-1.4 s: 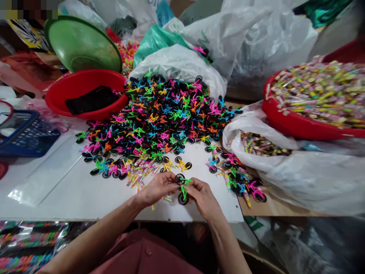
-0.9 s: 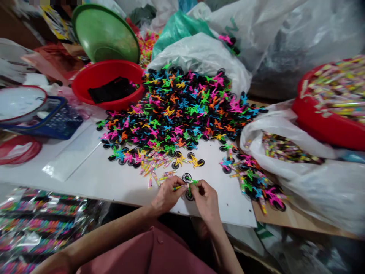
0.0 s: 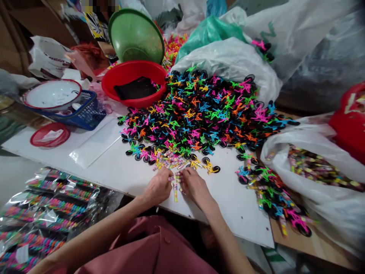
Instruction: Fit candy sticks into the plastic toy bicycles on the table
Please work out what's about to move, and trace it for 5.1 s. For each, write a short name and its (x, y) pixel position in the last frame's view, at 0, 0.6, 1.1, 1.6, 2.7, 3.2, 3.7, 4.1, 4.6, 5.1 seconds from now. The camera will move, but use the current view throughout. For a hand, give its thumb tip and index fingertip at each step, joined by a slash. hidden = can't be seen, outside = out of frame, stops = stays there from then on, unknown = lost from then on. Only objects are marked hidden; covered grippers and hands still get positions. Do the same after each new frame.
yellow toy bicycle: (210, 167) (210, 167) (210, 167) (208, 163) (210, 189) (212, 186) (212, 188) (208, 196) (236, 186) hidden
bunch of candy sticks: hidden hidden (201, 177) (188, 177) (200, 184) (197, 180) (193, 183) (193, 188) (188, 178) (177, 162)
left hand: (168, 180)/(172, 176) (177, 176)/(181, 172) (185, 171)/(190, 170) (195, 181)/(197, 179) (204, 187)/(200, 188) (207, 184)/(205, 187) (205, 192)/(205, 191) (205, 195)/(204, 194) (196, 182)/(196, 178) (187, 161)/(184, 156)
right hand: (187, 182)/(182, 177) (190, 183)/(187, 182) (206, 182)/(206, 178) (210, 167)/(211, 156) (213, 192)/(213, 193) (217, 185)/(216, 193) (215, 187)/(212, 192) (215, 192)/(211, 196) (242, 187)/(241, 191) (196, 161)/(197, 162)

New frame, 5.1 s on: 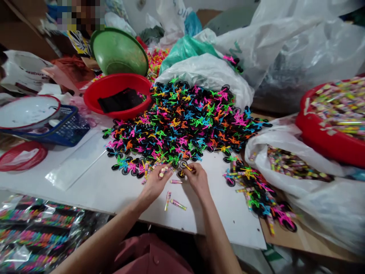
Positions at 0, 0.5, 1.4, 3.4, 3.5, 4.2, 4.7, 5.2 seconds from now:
yellow toy bicycle: (184, 168) (190, 182) (199, 203) hidden hidden hidden hidden hidden
orange toy bicycle with blue part: hidden hidden hidden (134, 98) (129, 88) (122, 96) stops
blue toy bicycle: hidden hidden hidden hidden hidden (196, 158) (190, 175) (201, 173)
bunch of candy sticks: (164, 172) (173, 175) (180, 194) hidden hidden (174, 166) (178, 165) (181, 174)
left hand: (173, 170)/(171, 164) (184, 179)/(184, 173) (191, 201)/(189, 202) unknown
right hand: (183, 169)/(184, 170) (192, 180)/(194, 186) (199, 198)/(198, 202) (123, 95)/(128, 97) (120, 81)/(123, 78) (198, 164)/(196, 163) (196, 172)/(194, 167) (198, 174)/(199, 181)

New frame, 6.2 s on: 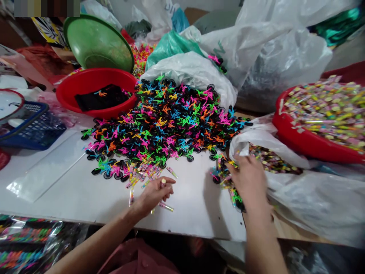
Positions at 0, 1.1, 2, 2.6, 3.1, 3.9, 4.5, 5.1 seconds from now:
blue toy bicycle: hidden (173, 173) (178, 186) hidden hidden hidden hidden hidden
pink toy bicycle: hidden hidden hidden (164, 185) (164, 185) (158, 168) (186, 172) (178, 184)
bunch of candy sticks: (164, 182) (160, 167) (168, 187) hidden hidden hidden hidden hidden
bunch of candy sticks: hidden hidden hidden hidden (160, 166) (155, 173) (163, 167) (168, 186)
left hand: (176, 187)/(177, 184) (169, 167)/(167, 174) (177, 187)/(175, 185) (156, 175)/(161, 175) (162, 170)/(165, 167) (158, 161)/(160, 164) (168, 169)/(171, 168) (175, 185)/(176, 185)
right hand: (219, 160)/(221, 158) (174, 175)/(174, 178) (179, 183)/(180, 190) (178, 175)/(177, 174) (175, 162)/(175, 160) (173, 169)/(163, 167) (184, 171)/(184, 174) (177, 180)/(179, 186)

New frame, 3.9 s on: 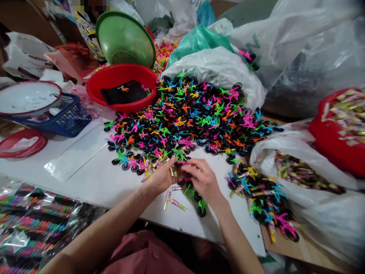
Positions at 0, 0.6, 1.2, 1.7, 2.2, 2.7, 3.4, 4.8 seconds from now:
pink toy bicycle: (183, 167) (214, 176) (202, 186) hidden hidden hidden hidden hidden
orange toy bicycle: hidden hidden hidden (218, 144) (193, 158) (193, 171) (194, 176) (191, 206)
bunch of candy sticks: (173, 171) (181, 166) (185, 186) (187, 175) (185, 168) (165, 165) (177, 170) (179, 202)
left hand: (177, 159)/(178, 163) (187, 169)/(188, 168) (193, 186)/(193, 186) (195, 176)/(194, 173) (193, 155)/(190, 161) (178, 166)/(177, 167) (188, 172)/(187, 168) (189, 208)/(190, 208)
right hand: (192, 169)/(181, 166) (204, 173)/(203, 176) (195, 182)/(196, 188) (229, 152)/(227, 142) (195, 174)/(188, 169) (207, 168)/(207, 165) (194, 178)/(197, 165) (192, 203)/(192, 211)

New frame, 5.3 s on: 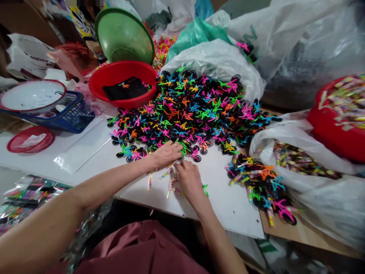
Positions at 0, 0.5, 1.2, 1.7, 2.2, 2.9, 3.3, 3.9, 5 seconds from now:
blue toy bicycle: hidden hidden hidden hidden hidden (218, 140) (187, 153) (205, 160) hidden
bunch of candy sticks: hidden (164, 170) (166, 169) (183, 173) (183, 171) (183, 152) (173, 148) (179, 161) (190, 176)
left hand: (178, 156)/(178, 158) (168, 177)/(170, 177) (166, 166)/(166, 166) (187, 162)/(190, 164) (189, 174)/(189, 168) (194, 152)/(191, 154) (182, 150)/(180, 146) (189, 165)/(187, 162) (196, 182)/(194, 180)
right hand: (183, 172)/(178, 169) (184, 167)/(183, 165) (180, 174)/(178, 175) (192, 172)/(184, 166) (212, 150)/(211, 145) (216, 144)/(220, 134) (185, 154)/(184, 148) (203, 159)/(203, 165) (226, 164)/(220, 156)

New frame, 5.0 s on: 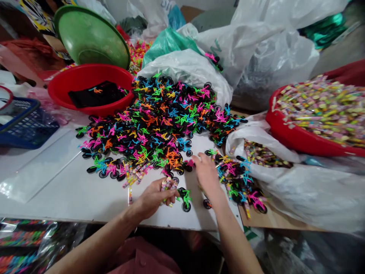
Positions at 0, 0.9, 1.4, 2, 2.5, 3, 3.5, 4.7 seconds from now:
pink toy bicycle: (189, 164) (174, 182) (180, 176) (173, 186) (199, 156) stops
orange toy bicycle: hidden hidden hidden hidden (175, 162) (165, 175) (165, 174) (229, 159)
bunch of candy sticks: (169, 185) (157, 178) (160, 183) (163, 192) (167, 186) (154, 160) (150, 166) hidden
left hand: (175, 190)/(174, 188) (169, 181)/(167, 182) (168, 184)/(171, 185) (169, 191)/(173, 189) (173, 189)/(176, 188) (162, 161)/(162, 157) (163, 163)/(159, 170) (152, 190)/(152, 183)
right hand: (205, 165)/(199, 159) (173, 185)/(174, 187) (182, 179)/(180, 179) (171, 184)/(173, 192) (195, 157)/(195, 151) (166, 175)/(161, 174) (167, 175)/(165, 179) (218, 175)/(221, 170)

